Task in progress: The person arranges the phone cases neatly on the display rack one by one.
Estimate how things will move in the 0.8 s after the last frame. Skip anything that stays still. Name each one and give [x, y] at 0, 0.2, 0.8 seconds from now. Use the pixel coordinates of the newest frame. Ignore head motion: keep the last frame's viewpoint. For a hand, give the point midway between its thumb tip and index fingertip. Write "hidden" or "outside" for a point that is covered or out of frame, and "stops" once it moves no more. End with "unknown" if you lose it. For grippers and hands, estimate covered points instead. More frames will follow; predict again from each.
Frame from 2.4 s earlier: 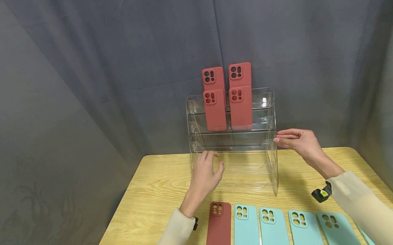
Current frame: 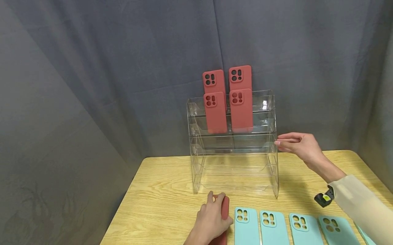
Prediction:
red phone case: [219, 222] [219, 211] [227, 169]
left hand: [225, 200] [226, 190] [233, 154]

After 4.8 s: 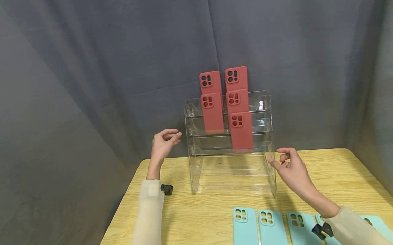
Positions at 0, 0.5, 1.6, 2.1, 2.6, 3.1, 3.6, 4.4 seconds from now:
turquoise phone case: [246, 229] [246, 229] [244, 229] [243, 229] [242, 229] [240, 229] [236, 210] [221, 145]
left hand: [182, 132] [188, 138] stops
right hand: [269, 153] [247, 195] [232, 216] [228, 216] [226, 213] [225, 212] [220, 186] [210, 129]

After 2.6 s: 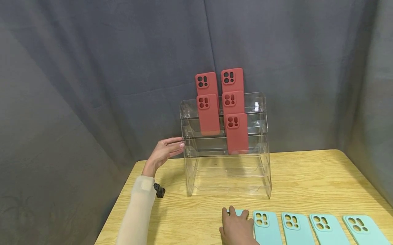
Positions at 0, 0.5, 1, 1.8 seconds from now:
turquoise phone case: [238, 231] [236, 230] [232, 212] [218, 146]
right hand: [221, 214] [221, 214] [216, 187] [206, 130]

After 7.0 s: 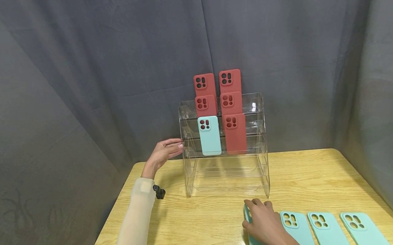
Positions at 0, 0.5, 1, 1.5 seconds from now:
turquoise phone case: [259, 228] [245, 202] [229, 168] [218, 148]
right hand: [242, 207] [231, 178] [218, 150] [207, 134]

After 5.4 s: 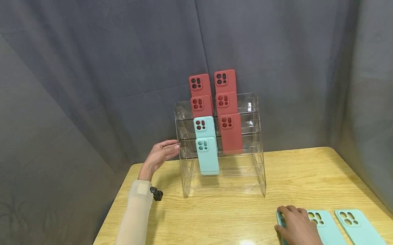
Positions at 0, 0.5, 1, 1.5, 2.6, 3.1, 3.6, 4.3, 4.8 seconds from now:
turquoise phone case: [292, 230] [291, 230] [276, 223] [261, 200] [238, 151] [232, 147] [232, 154] stops
right hand: [271, 214] [271, 212] [257, 197] [245, 177] [226, 138] [221, 135] [220, 142] [228, 144] [256, 172]

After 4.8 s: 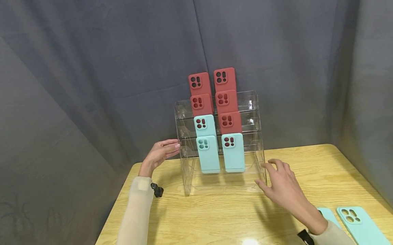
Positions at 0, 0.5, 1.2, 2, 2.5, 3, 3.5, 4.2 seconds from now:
turquoise phone case: [327, 227] [327, 227] [325, 227] [323, 227] [311, 224] [293, 208] [258, 191] [223, 172]
right hand: [257, 170] [286, 201] [298, 213] [298, 210] [289, 203] [271, 184] [243, 170] [213, 155]

